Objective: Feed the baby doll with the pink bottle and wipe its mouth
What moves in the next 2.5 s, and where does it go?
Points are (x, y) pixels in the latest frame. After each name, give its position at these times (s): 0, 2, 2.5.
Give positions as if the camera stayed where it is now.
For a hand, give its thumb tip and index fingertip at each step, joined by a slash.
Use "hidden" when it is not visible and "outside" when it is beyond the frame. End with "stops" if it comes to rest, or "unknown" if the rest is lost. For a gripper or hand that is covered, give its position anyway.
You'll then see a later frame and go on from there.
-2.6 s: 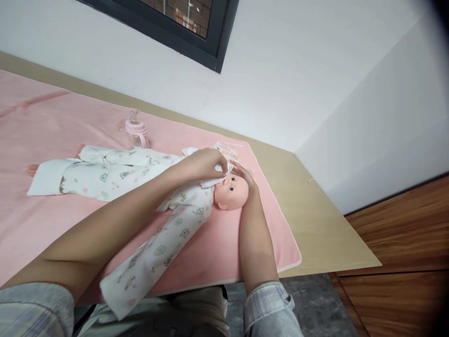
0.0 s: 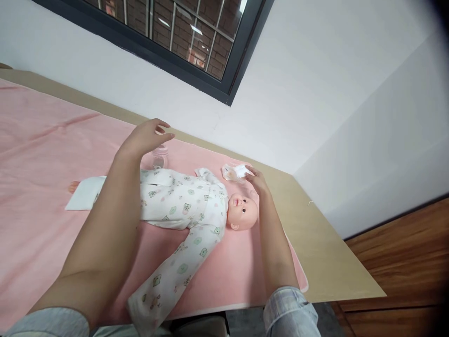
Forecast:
pink baby bottle: (159, 155) (179, 143) (233, 171)
left hand: (175, 136)/(169, 128) (185, 149)/(179, 132) (232, 180)/(236, 153)

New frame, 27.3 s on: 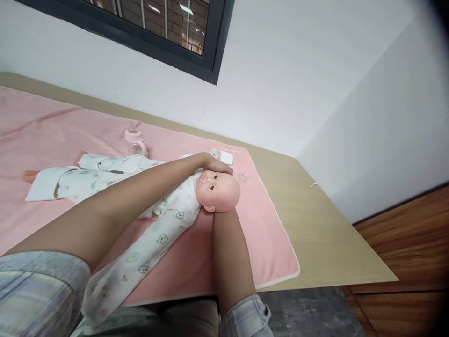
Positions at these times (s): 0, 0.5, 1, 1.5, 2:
right hand: (204, 196)/(216, 193) (236, 163)/(233, 164) (235, 164)/(231, 164) (238, 162)/(233, 161) (242, 160)/(234, 158)

